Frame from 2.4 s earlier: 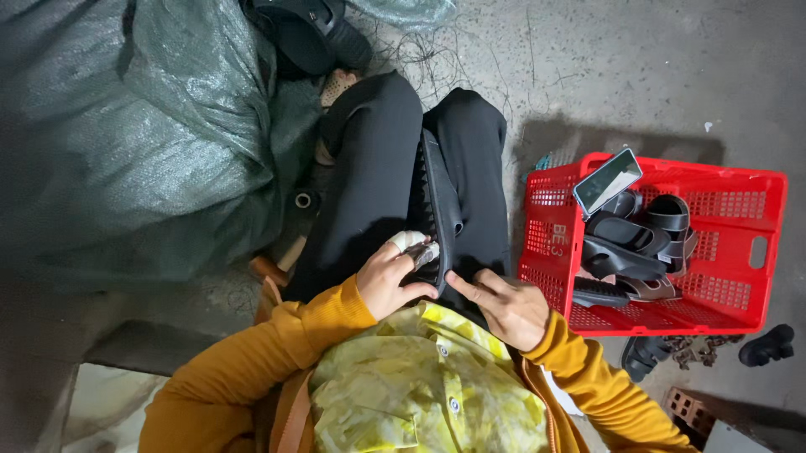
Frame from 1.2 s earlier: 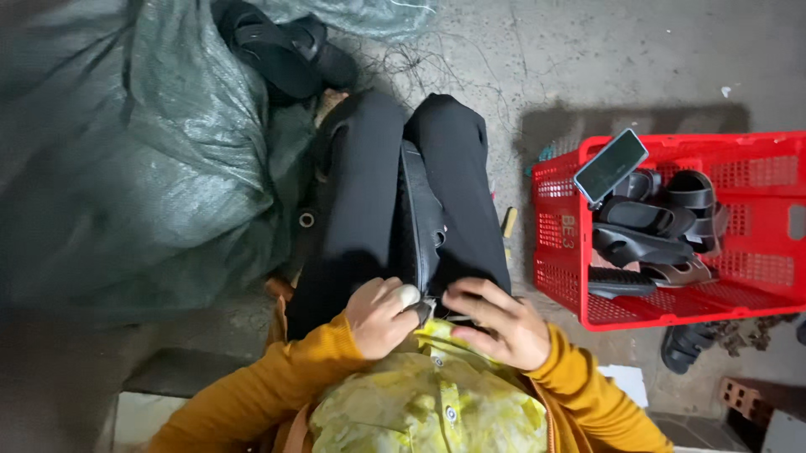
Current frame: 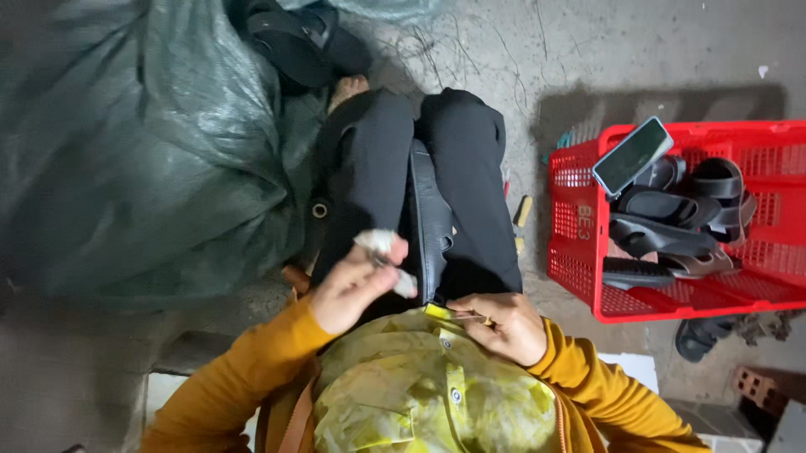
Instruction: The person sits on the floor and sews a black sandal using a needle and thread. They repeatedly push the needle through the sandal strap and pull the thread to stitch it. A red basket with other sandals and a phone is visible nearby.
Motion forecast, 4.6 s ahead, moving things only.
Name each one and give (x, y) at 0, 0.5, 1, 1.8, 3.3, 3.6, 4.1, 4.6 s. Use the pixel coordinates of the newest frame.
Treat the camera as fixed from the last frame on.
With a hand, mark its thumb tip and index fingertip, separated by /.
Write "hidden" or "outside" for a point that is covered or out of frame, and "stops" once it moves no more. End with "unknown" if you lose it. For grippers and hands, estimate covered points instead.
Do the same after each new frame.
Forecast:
sewing needle: (467, 315) hidden hidden hidden (452, 297) (451, 299) (447, 302) hidden
thin dark thread: hidden (404, 257) hidden hidden hidden (449, 302) stops
left hand: (397, 275)/(409, 286) (358, 172)/(347, 154) (432, 294)/(413, 251) (417, 308)/(425, 295) (427, 312)/(419, 320) (443, 323)/(406, 327) (442, 320)/(403, 326) (414, 306)/(392, 313)
right hand: (461, 316)/(448, 306) (466, 293)/(438, 276) (469, 298)/(436, 279) (445, 305)/(441, 291) (470, 306)/(462, 300) (577, 321)/(572, 312) (478, 312)/(462, 300) (508, 316)/(490, 295)

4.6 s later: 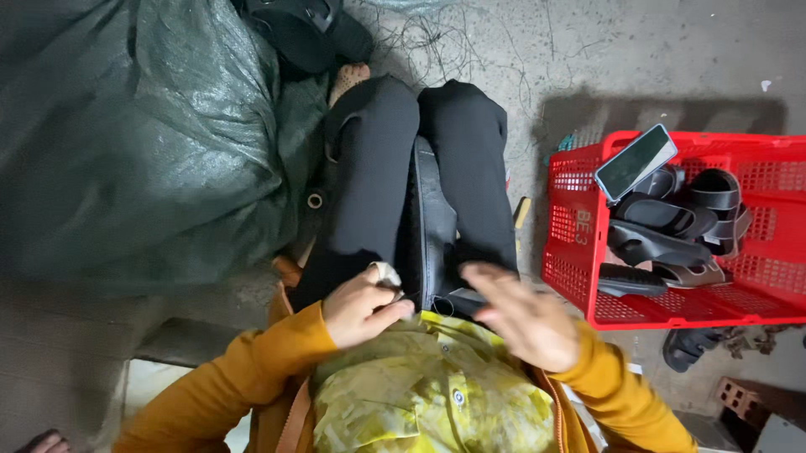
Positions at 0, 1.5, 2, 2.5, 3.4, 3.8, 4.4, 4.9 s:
sewing needle: hidden (427, 279) hidden hidden hidden hidden (426, 270) (450, 282)
thin dark thread: (442, 303) hidden hidden hidden (407, 260) hidden hidden hidden
left hand: (408, 304)/(384, 311) (424, 300)/(406, 280) (435, 293)/(423, 278) (429, 319)/(398, 316) (373, 211)/(359, 192) (434, 293)/(421, 249) (420, 286)/(415, 259) (432, 301)/(413, 305)
right hand: (505, 320)/(488, 297) (445, 300)/(439, 283) (509, 315)/(486, 277) (679, 264)/(692, 263) (473, 286)/(444, 268) (464, 293)/(438, 270) (454, 293)/(444, 267) (477, 297)/(461, 286)

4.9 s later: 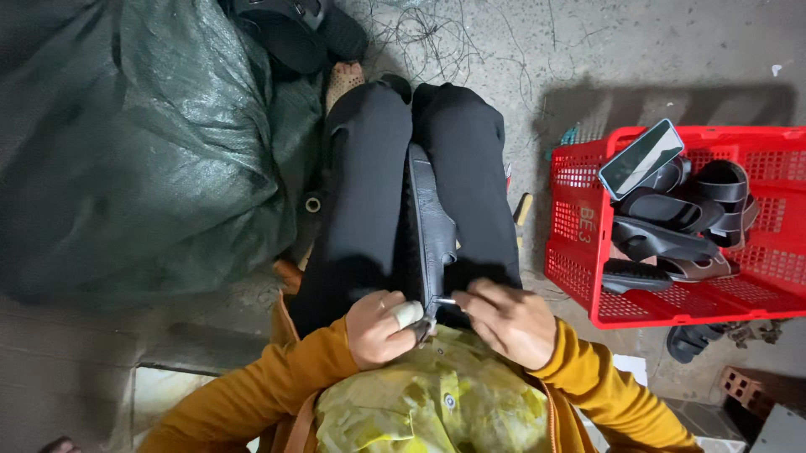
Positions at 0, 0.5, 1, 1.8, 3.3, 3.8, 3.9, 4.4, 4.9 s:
sewing needle: (446, 301) hidden hidden (421, 290) (471, 280) (445, 320) hidden hidden hidden
thin dark thread: hidden hidden (405, 255) hidden hidden (426, 323) (424, 318) (413, 296) (401, 272)
left hand: (428, 322)/(409, 326) (415, 322)/(385, 303) (373, 160)/(371, 195) (423, 317)/(397, 298) (442, 317)/(415, 315) (406, 322)/(387, 333) (410, 324)/(390, 330) (401, 282)/(423, 287) (320, 172)/(303, 140)
right hand: (474, 316)/(457, 305) (493, 336)/(483, 311) (453, 311)/(441, 298) (443, 309)/(430, 289) (479, 293)/(469, 286) (488, 326)/(477, 318) (608, 310)/(578, 295) (467, 329)/(450, 311) (468, 296)/(437, 278)

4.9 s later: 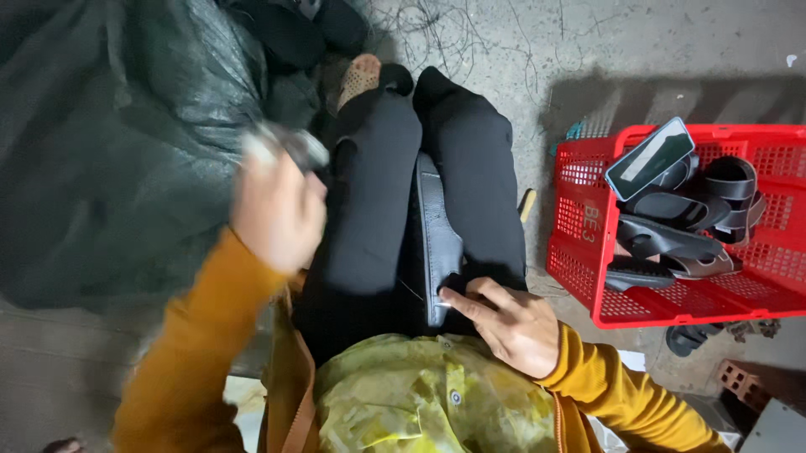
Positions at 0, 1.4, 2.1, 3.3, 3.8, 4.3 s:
black sandal: (437, 242) (437, 241) (435, 248) (441, 256) (441, 264) (442, 251)
left hand: (323, 186)/(305, 152) (450, 323)/(432, 319) (420, 334)/(394, 316) (440, 335)/(424, 282) (422, 324)/(419, 305) (452, 336)/(431, 336)
right hand: (476, 310)/(445, 292) (531, 329)/(496, 321) (520, 340)/(511, 318) (472, 328)/(448, 311) (456, 340)/(454, 316) (529, 354)/(491, 336)

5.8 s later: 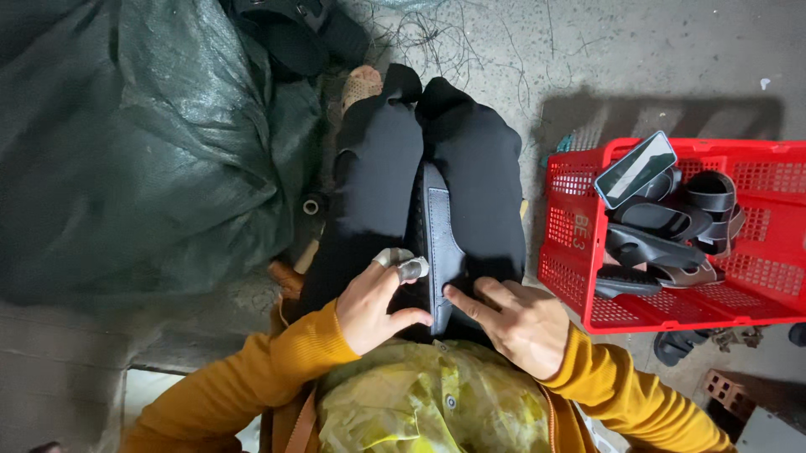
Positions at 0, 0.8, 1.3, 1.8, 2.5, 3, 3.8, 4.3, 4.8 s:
sewing needle: hidden (432, 292) hidden hidden hidden hidden (438, 287) (469, 309) hidden
thin dark thread: hidden hidden hidden hidden (416, 245) hidden hidden (452, 304) (434, 275)
left hand: (432, 322)/(421, 271) (430, 309)/(418, 284) (454, 316)/(427, 319) (441, 339)/(404, 317) (386, 168)/(385, 186) (435, 308)/(423, 260) (434, 296)/(427, 272) (450, 310)/(429, 318) (432, 330)/(396, 304)
right hand: (478, 311)/(451, 290) (456, 317)/(452, 290) (526, 322)/(491, 310) (610, 283)/(621, 275) (473, 309)/(459, 280) (481, 306)/(449, 282) (460, 313)/(459, 287) (497, 322)/(476, 304) (607, 274)/(607, 245)

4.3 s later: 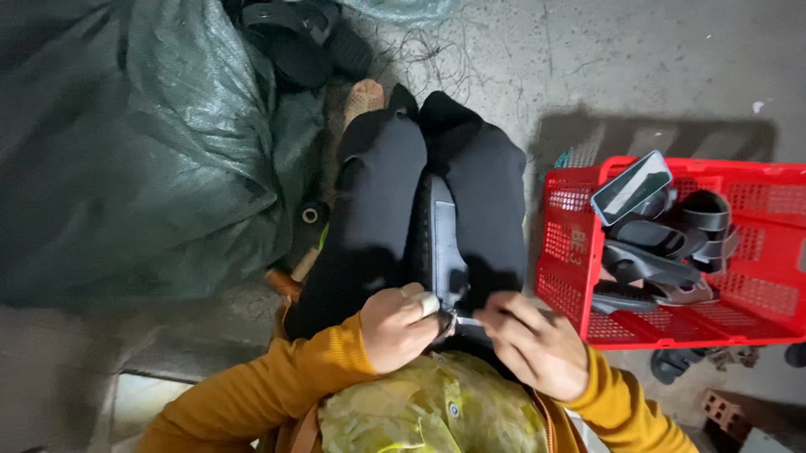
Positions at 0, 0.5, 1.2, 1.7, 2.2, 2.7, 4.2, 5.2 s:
black sandal: (442, 252) (433, 257) (440, 244) (435, 252) (438, 242) (437, 255) (436, 236) (435, 230)
sewing needle: (467, 321) hidden hidden hidden (421, 276) (418, 309) (465, 317) (487, 316)
thin dark thread: (451, 316) (433, 286) (405, 238) hidden hidden hidden hidden hidden
left hand: (449, 322)/(428, 329) (430, 341)/(395, 314) (372, 136)/(376, 158) (431, 322)/(419, 250) (440, 317)/(426, 247) (439, 333)/(420, 281) (442, 305)/(433, 307) (404, 249)/(414, 262)
right hand: (495, 335)/(474, 317) (604, 289)/(604, 261) (468, 313)/(454, 290) (478, 309)/(447, 287) (444, 297)/(438, 278) (435, 323)/(434, 304) (502, 322)/(475, 307) (476, 312)/(461, 298)

